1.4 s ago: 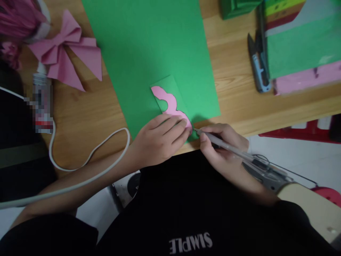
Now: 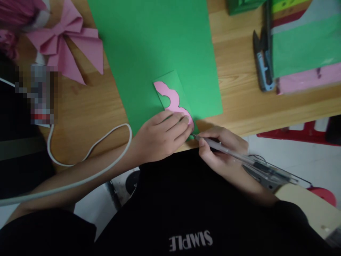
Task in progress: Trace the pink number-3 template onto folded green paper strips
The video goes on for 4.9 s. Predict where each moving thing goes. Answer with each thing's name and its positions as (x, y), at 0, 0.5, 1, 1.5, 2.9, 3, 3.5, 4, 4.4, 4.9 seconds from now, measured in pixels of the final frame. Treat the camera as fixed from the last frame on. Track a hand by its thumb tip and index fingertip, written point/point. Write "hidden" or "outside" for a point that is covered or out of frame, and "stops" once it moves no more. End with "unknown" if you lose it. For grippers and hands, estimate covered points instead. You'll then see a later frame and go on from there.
pink number-3 template: (175, 102) (175, 104) (177, 105) (178, 106) (177, 110) stops
clear gel pen: (242, 157) (245, 153) (243, 156) (243, 158) (197, 160) (196, 160) (193, 160) (193, 159) (195, 159) (201, 137)
folded green paper strip: (180, 98) (180, 100) (181, 103) (183, 103) (175, 110) stops
left hand: (184, 134)/(190, 127) (188, 135)/(188, 126) (185, 132)/(185, 130) (181, 137)/(185, 132) (163, 137)/(171, 114) (164, 137)/(170, 114) (164, 136)/(172, 113) (164, 136)/(171, 113) (165, 138)/(171, 113) (164, 140)/(171, 112)
right hand: (202, 139)/(201, 141) (210, 136)/(213, 123) (212, 137)/(215, 129) (218, 139)/(221, 125) (187, 136)/(181, 130) (187, 136)/(181, 129) (185, 135)/(180, 130) (185, 135)/(179, 129) (187, 132)/(179, 127) (183, 111)/(180, 107)

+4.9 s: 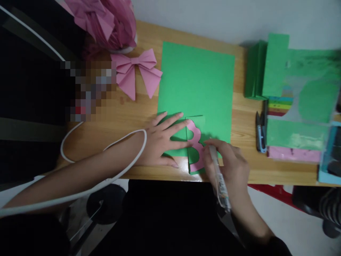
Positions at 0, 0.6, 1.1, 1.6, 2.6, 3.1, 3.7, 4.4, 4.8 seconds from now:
clear gel pen: (219, 176) (265, 157) (230, 141) (230, 141) (224, 138) (225, 138) (229, 140) stops
right hand: (207, 149)/(204, 145) (251, 123)/(224, 119) (203, 126)/(196, 132) (202, 126)/(195, 131) (199, 123)/(193, 130) (201, 122)/(195, 130) (201, 127)/(197, 133) (203, 126)/(197, 133) (204, 128)/(198, 134)

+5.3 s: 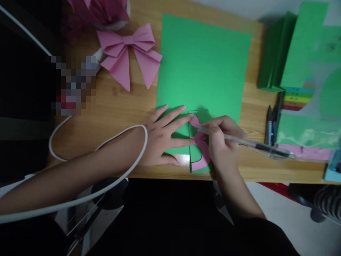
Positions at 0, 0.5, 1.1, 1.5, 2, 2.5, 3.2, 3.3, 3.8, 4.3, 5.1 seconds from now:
clear gel pen: (243, 142) (245, 142) (252, 143) (253, 142) (247, 144) (251, 143) (245, 144) (254, 146) (244, 174) (236, 171) (233, 173)
right hand: (210, 124)/(203, 131) (212, 124)/(204, 130) (216, 128)/(207, 134) (214, 129)/(207, 138) (208, 131)/(202, 140) (217, 125)/(209, 130) (212, 124)/(204, 130) (223, 121)/(212, 128) (214, 148)/(205, 148) (208, 147)/(200, 149) (208, 147)/(200, 151)

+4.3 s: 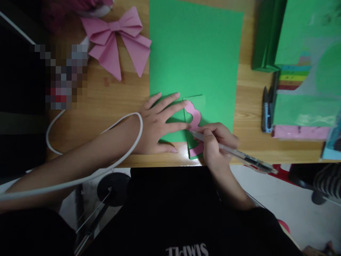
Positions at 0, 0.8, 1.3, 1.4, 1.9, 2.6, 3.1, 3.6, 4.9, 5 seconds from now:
clear gel pen: (232, 151) (229, 153) (229, 153) (230, 153) (231, 152) (229, 150) (229, 150) (230, 152) (246, 160) (246, 160)
left hand: (177, 150)/(188, 127) (177, 149)/(186, 126) (176, 147)/(184, 125) (176, 147)/(184, 126) (178, 146)/(184, 126) (183, 171)/(193, 149) (178, 171)/(194, 152) stops
right hand: (205, 131)/(197, 134) (204, 131)/(197, 135) (204, 131)/(197, 135) (206, 131)/(197, 135) (205, 130)/(197, 136) (206, 130)/(197, 137) (204, 130)/(197, 137) (206, 131)/(196, 135) (215, 137)/(206, 140) (216, 138)/(207, 141)

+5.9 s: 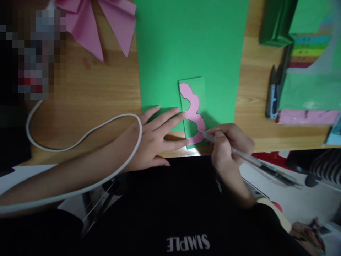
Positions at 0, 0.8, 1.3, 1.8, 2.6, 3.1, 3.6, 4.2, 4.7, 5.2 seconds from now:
clear gel pen: (248, 158) (245, 165) (237, 163) (245, 152) hidden hidden hidden hidden hidden hidden
folded green paper strip: (194, 112) (193, 112) (194, 112) (193, 113) (195, 116) (196, 120) (196, 120) (199, 118) (210, 113) (299, 24)
left hand: (171, 164)/(193, 142) (172, 163)/(193, 141) (172, 163)/(192, 141) (170, 164)/(190, 142) (190, 143)/(188, 137) (182, 135)/(179, 130) (214, 155)/(209, 145) (162, 115)/(179, 109) (204, 125)/(197, 103) (280, 34)/(263, 25)
right hand: (217, 134)/(206, 136) (214, 138)/(203, 142) (205, 138)/(197, 145) (207, 132)/(201, 138) (230, 132)/(226, 123) (230, 136)/(225, 125) (228, 135)/(233, 123) (218, 127)/(218, 108) (226, 117)/(231, 97) (271, 114)/(281, 100)

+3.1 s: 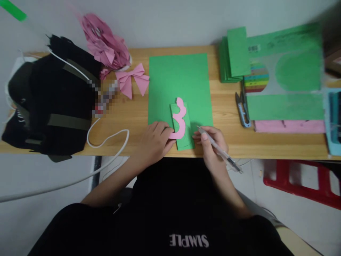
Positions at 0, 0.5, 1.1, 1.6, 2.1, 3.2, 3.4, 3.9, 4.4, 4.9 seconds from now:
pink number-3 template: (180, 118) (201, 127) (227, 118) stops
clear gel pen: hidden hidden hidden hidden hidden (319, 92) (251, 89) (193, 96) stops
folded green paper strip: (182, 127) (182, 127) (182, 125) (188, 120) (220, 75) (242, 41) (242, 41) (242, 41) (242, 41) hidden
folded green paper strip: (239, 52) (239, 52) (239, 52) (239, 52) (239, 52) (239, 52) (239, 52) (251, 48) (238, 49) (237, 46)
left hand: (173, 138)/(172, 135) (193, 149)/(190, 143) (154, 118)/(168, 120) (182, 126)/(181, 116) (213, 79)/(209, 76) (227, 63)/(219, 63) (220, 63)/(213, 64) (221, 60)/(214, 59) (238, 64)/(233, 61) (247, 52)/(238, 54)
right hand: (202, 135)/(201, 129) (200, 134)/(207, 127) (194, 129)/(194, 118) (198, 122)/(202, 111) (229, 119)/(233, 110) (228, 114)/(216, 108) (208, 109)/(197, 103) (236, 74)/(237, 62) (232, 53)/(241, 43) unknown

